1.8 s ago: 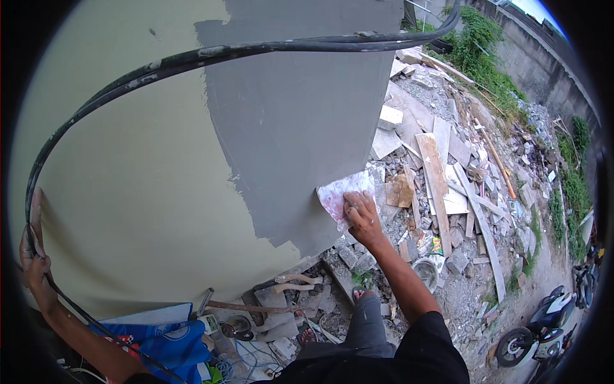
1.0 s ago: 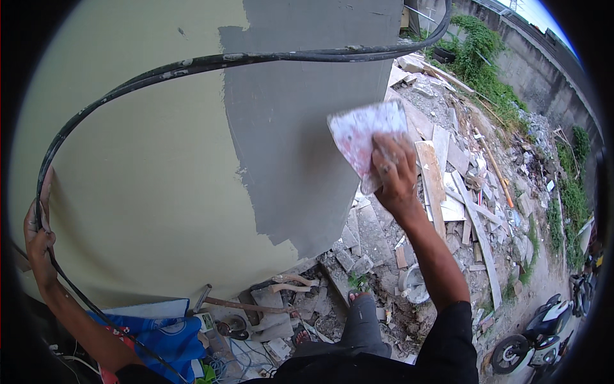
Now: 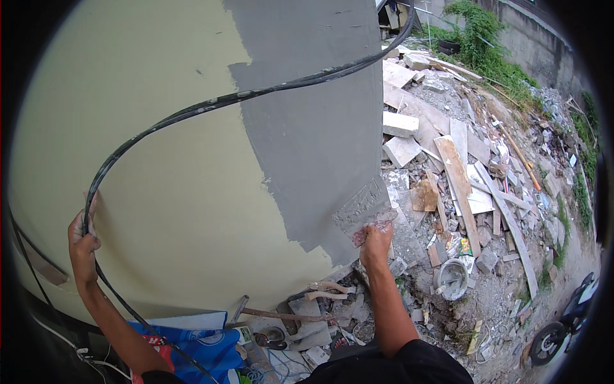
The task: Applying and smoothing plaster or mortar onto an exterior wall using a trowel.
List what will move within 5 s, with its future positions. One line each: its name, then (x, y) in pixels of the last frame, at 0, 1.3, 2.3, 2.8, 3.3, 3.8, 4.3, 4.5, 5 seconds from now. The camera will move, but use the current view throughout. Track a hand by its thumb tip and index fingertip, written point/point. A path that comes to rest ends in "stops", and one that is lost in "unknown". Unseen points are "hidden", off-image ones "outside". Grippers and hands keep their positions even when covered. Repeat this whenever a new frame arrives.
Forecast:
flat white and pink plastering float: (365, 211) (389, 50) (371, 11) outside (203, 24) outside outside (227, 13) outside
long black cable: (197, 109) (355, 241) (297, 250) stops
left hand: (91, 239)/(95, 201) (333, 290)/(330, 285) (169, 191)/(151, 187) unknown
right hand: (367, 228)/(374, 214) (389, 61)/(386, 47) (356, 39)/(358, 28) (263, 4)/outside (200, 59)/(207, 44) outside outside (267, 36)/(224, 13) outside

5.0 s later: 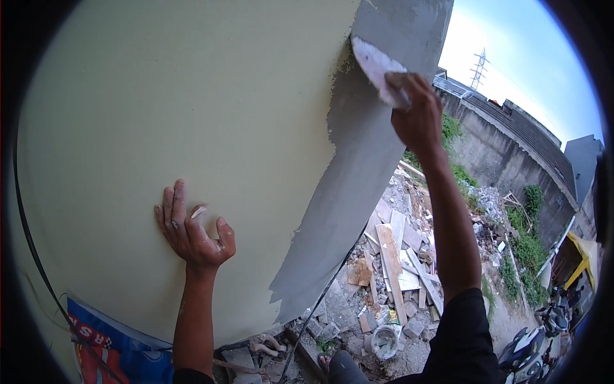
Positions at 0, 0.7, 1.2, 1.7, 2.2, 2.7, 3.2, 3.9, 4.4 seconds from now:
flat white and pink plastering float: (380, 71) (381, 28) (383, 166) (394, 121) (413, 70) (419, 159) (387, 88) (447, 85) (457, 68)
left hand: (213, 218)/(200, 208) (208, 218)/(197, 209) (200, 220)/(189, 211) (199, 221)/(188, 215) (202, 220)/(190, 211) (202, 216)/(191, 208) unknown
right hand: (401, 100)/(387, 74) (411, 60)/(392, 40) (401, 184)/(395, 167) (404, 133)/(400, 116) (435, 91)/(425, 74) (421, 173)/(417, 169) (382, 110)/(387, 106) (445, 79)/(440, 81) (453, 59)/(454, 63)

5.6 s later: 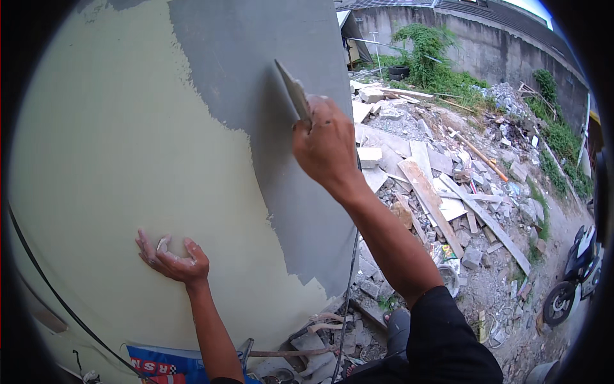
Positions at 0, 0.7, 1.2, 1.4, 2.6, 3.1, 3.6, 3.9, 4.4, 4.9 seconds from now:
flat white and pink plastering float: (295, 93) outside (381, 96) (322, 108) hidden outside outside (479, 367) (498, 339) (498, 349)
left hand: (183, 238)/(168, 237) (190, 237)/(176, 235) (189, 234)/(174, 232) (186, 236)/(170, 234) (237, 263)/(221, 256) (335, 365)/(332, 360) (376, 335)/(371, 332) (402, 323)/(397, 323) (424, 296)/(421, 295) (392, 298)/(389, 294)
right hand: (314, 109)/(314, 96) outside (387, 105)/(385, 96) (335, 139)/(337, 124) outside outside outside (474, 373)/(473, 374) (497, 344)/(494, 350) (495, 354)/(494, 360)

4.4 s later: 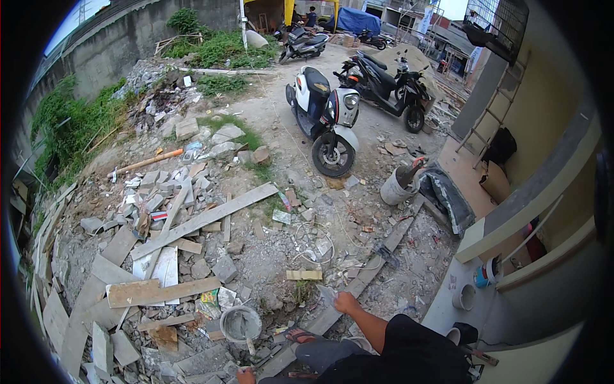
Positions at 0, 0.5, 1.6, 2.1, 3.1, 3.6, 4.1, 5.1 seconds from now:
flat white and pink plastering float: (329, 296) (342, 308) (320, 329) (314, 331) (274, 318) (268, 320) (282, 315) hidden
pointed trowel with wooden handle: (248, 341) (248, 341) (244, 328) (243, 333) (252, 338) (258, 343) (247, 331) hidden
left hand: (251, 368)/(249, 368) outside (256, 338)/(251, 339) (254, 345)/(253, 347) (274, 361)/(265, 357) (268, 365)/(257, 362) (259, 342)/(247, 345) unknown
right hand: (335, 300)/(339, 300) (346, 315)/(352, 314) (327, 335)/(328, 336) (323, 337)/(324, 338) (282, 316)/(280, 313) (277, 319)/(271, 314) (289, 313)/(283, 308) unknown

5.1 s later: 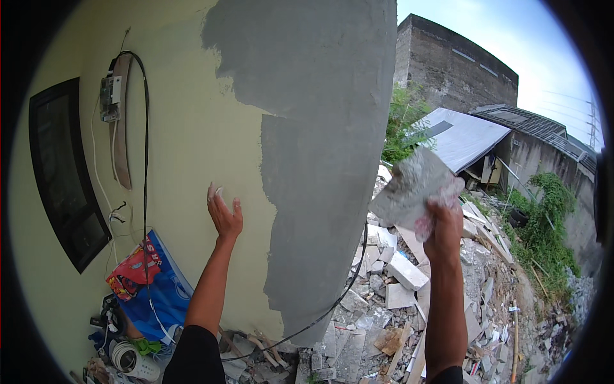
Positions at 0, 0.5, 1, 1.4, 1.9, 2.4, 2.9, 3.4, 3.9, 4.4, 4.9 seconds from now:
flat white and pink plastering float: (417, 192) (310, 71) (321, 58) (342, 61) (358, 28) (336, 123) (281, 132) (273, 33) (267, 145) (287, 96) (407, 137)
left hand: (236, 199)/(222, 188) (242, 192)/(225, 177) stops
right hand: (435, 206)/(435, 187) (292, 79)/(300, 77) (315, 70)/(319, 63) (335, 95)/(338, 80) (372, 55)/(367, 47) (356, 146)/(352, 131) (280, 143)/(281, 132) (277, 49)/(280, 45) (271, 155)/(262, 141) (295, 108)/(289, 105) (417, 155)/(404, 145)

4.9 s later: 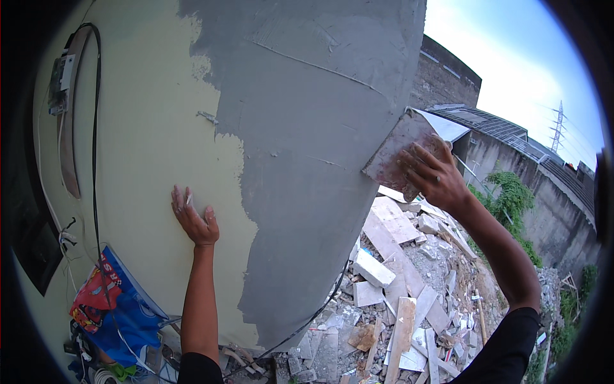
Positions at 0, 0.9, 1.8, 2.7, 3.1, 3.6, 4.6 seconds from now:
flat white and pink plastering float: (405, 154) outside outside (312, 29) (264, 67) (179, 85) (203, 8)
right hand: (412, 172)/(402, 162) outside outside outside (273, 80)/(270, 72) (192, 80)/(198, 78) (209, 23)/(202, 14)

